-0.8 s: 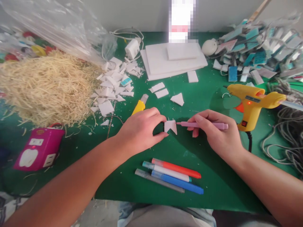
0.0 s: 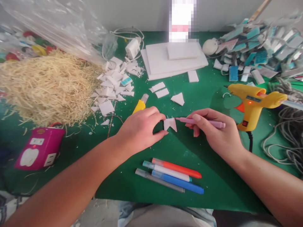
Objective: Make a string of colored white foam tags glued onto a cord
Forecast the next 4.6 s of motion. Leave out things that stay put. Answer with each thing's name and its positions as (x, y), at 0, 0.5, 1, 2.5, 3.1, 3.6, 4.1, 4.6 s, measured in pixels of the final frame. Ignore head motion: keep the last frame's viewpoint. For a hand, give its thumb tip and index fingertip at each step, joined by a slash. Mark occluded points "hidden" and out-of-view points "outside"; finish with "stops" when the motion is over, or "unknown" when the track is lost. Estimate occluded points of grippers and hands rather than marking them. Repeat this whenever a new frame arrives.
pink marker: (201, 122) (203, 128) (202, 128) (195, 123) (197, 128) (199, 123) (202, 122) (199, 124)
right hand: (189, 113)/(191, 122) (186, 116)/(188, 127) (185, 115)/(186, 127) (184, 116)/(183, 124) (182, 118)/(182, 127) (188, 111)/(186, 121) (190, 109)/(189, 120) (186, 114)/(186, 124)

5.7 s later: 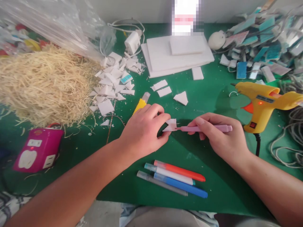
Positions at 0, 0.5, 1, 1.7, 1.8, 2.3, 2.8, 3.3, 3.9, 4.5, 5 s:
pink marker: (205, 129) (204, 129) (203, 129) (209, 126) (209, 126) (209, 126) (210, 126) (210, 125) (203, 125) stops
V-notched white foam piece: (171, 125) (171, 126) (171, 126) (171, 124) (171, 123) (168, 121) (168, 120) (171, 124) stops
left hand: (165, 126)/(167, 120) (166, 126)/(168, 120) (165, 126)/(168, 120) (171, 129)/(157, 124) (170, 130)/(156, 125) (166, 125)/(158, 124) (169, 123)/(160, 121) (166, 124)/(164, 117) stops
right hand: (189, 116)/(190, 126) (189, 117)/(189, 127) (190, 119)/(188, 126) (196, 115)/(194, 126) (196, 114)/(195, 126) (195, 114)/(194, 125) (196, 113)/(195, 125) (195, 113)/(195, 122) (189, 118)/(188, 124) stops

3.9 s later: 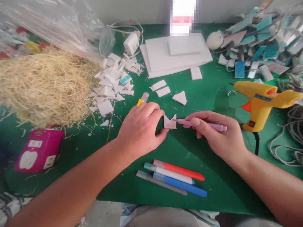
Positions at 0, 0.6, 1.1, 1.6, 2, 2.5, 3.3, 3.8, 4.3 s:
right hand: (187, 118)/(187, 123) (186, 117)/(185, 124) (187, 117)/(186, 124) (188, 116)/(186, 123) (190, 114)/(187, 123) (188, 114)/(188, 121) (190, 112)/(190, 121) stops

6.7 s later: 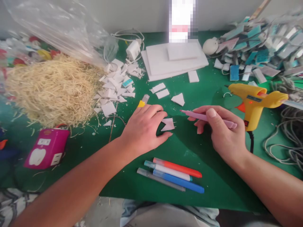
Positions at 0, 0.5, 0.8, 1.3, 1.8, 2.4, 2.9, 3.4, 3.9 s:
pink marker: (210, 119) (226, 120) (232, 121) (235, 120) (212, 121) (207, 125) (204, 125) stops
V-notched white foam piece: (169, 124) (173, 125) (179, 98) (190, 87) stops
triangular white foam piece: (178, 99) (178, 99) (179, 100) (179, 100) (173, 112) (170, 121) stops
left hand: (167, 128)/(165, 118) (170, 127)/(169, 122) (177, 103)/(172, 98) (181, 105)/(174, 99) (172, 120)/(164, 110) (168, 125)/(167, 115) (166, 122)/(165, 123) stops
right hand: (205, 106)/(195, 114) (226, 107)/(210, 112) (233, 107)/(215, 112) (237, 105)/(219, 112) (199, 114)/(197, 117) (190, 117)/(192, 122) (189, 117)/(189, 121) (191, 116)/(189, 123) (191, 116)/(190, 122)

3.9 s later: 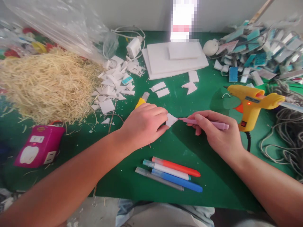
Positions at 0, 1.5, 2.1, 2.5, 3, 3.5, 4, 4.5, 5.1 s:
right hand: (192, 115)/(190, 122) (190, 114)/(187, 123) (190, 116)/(186, 123) (189, 115)/(186, 124) (190, 117)/(185, 123) (188, 116)/(185, 122) (186, 116)/(184, 121) (184, 116)/(184, 125) (185, 116)/(183, 122)

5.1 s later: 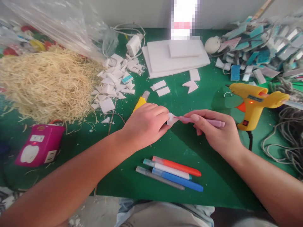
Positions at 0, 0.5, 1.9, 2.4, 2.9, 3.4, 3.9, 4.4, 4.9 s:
pink marker: (201, 121) (201, 123) (211, 119) (212, 119) (211, 120) (206, 126) (207, 125) (207, 127) (205, 125)
triangular white foam piece: (172, 119) (172, 119) (177, 107) (175, 132) (172, 126) (172, 124) stops
left hand: (171, 120)/(165, 123) (171, 120)/(165, 122) (169, 117)/(167, 107) (178, 135)/(162, 127) (169, 130)/(162, 125) (166, 124)/(167, 120) stops
right hand: (186, 115)/(184, 121) (186, 115)/(184, 121) (199, 107)/(194, 115) (200, 107)/(195, 116) (197, 108)/(194, 118) (189, 117)/(190, 125) (191, 116)/(189, 126) stops

